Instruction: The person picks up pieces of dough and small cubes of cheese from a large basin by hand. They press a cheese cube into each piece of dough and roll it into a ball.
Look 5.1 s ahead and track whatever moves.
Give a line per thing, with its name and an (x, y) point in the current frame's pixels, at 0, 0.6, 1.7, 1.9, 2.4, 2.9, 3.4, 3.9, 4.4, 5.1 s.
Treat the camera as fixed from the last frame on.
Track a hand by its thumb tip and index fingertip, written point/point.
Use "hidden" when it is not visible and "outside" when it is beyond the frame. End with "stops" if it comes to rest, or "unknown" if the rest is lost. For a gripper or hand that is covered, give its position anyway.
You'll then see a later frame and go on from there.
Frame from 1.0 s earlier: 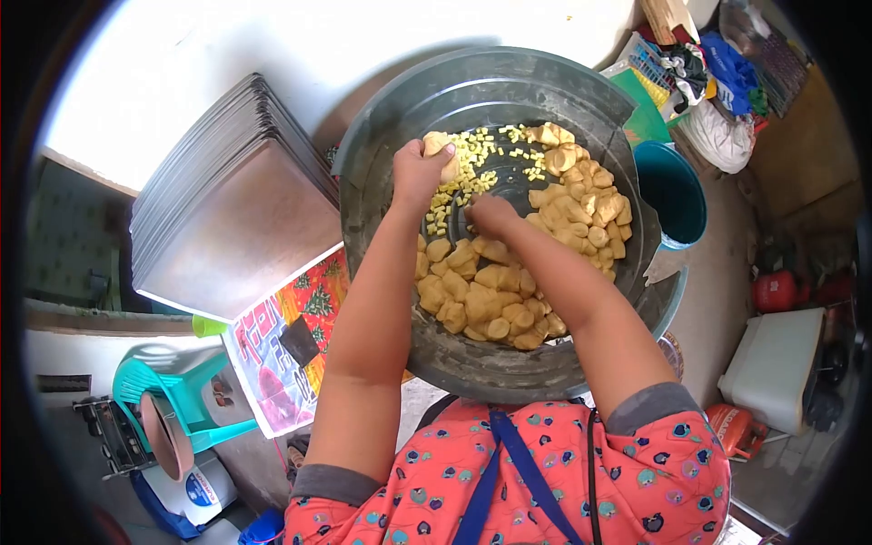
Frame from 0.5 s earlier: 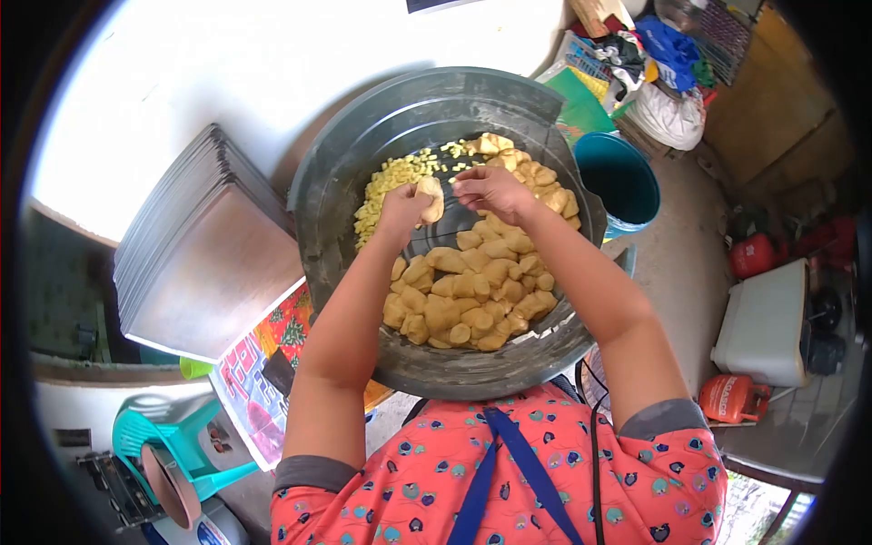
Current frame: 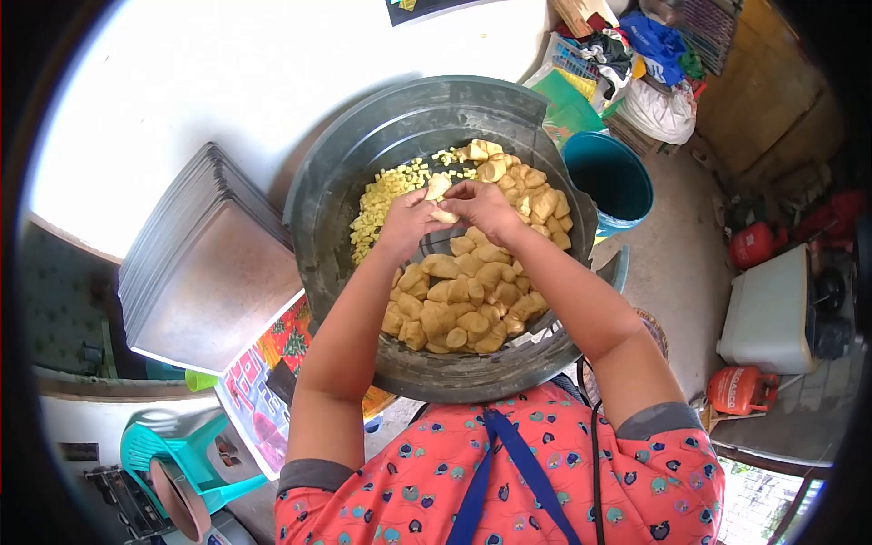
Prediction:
piece of tan dough: (439, 195) (450, 193) (448, 187) (453, 193) (447, 184) (462, 194) (457, 187) (465, 197) (581, 164) hidden
left hand: (435, 203)/(446, 194) (440, 199)/(450, 185) (445, 186)/(445, 173) (448, 195)/(453, 193) (453, 199)/(452, 178) (452, 195)/(457, 185) (454, 186)/(462, 181) (474, 207)/(475, 196) (477, 247)/(467, 218) (442, 282)/(436, 257)
right hand: (442, 205)/(447, 200) (449, 204)/(459, 198) (457, 193)/(456, 182) (463, 190)/(459, 184) (460, 190)/(456, 181) (475, 182)/(467, 179) (471, 187)/(464, 174) (472, 199)/(469, 191) (580, 160)/(576, 164) (521, 184)/(524, 185)

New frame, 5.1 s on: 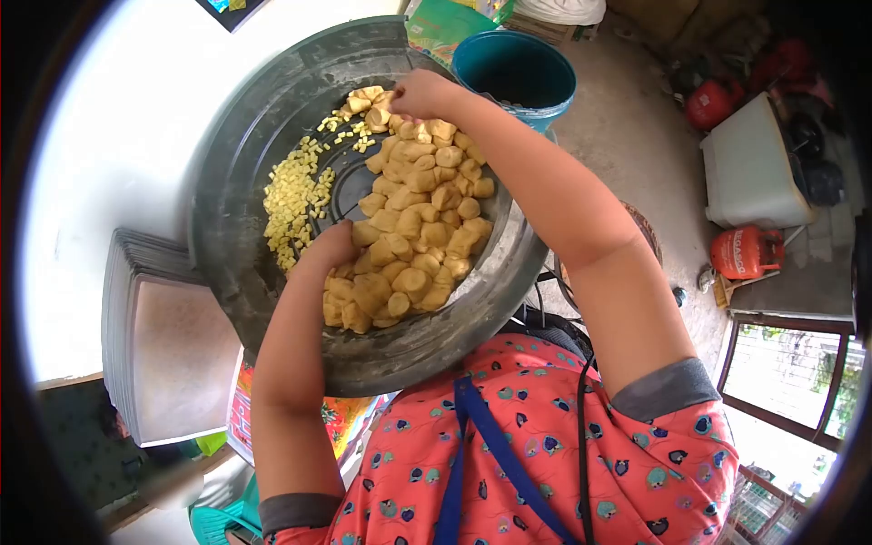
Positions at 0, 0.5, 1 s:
left hand: (363, 251)/(350, 228) (355, 236)/(352, 225) (374, 230)/(361, 211)
right hand: (391, 112)/(399, 112) (410, 133)/(411, 125) (397, 177)/(381, 160)

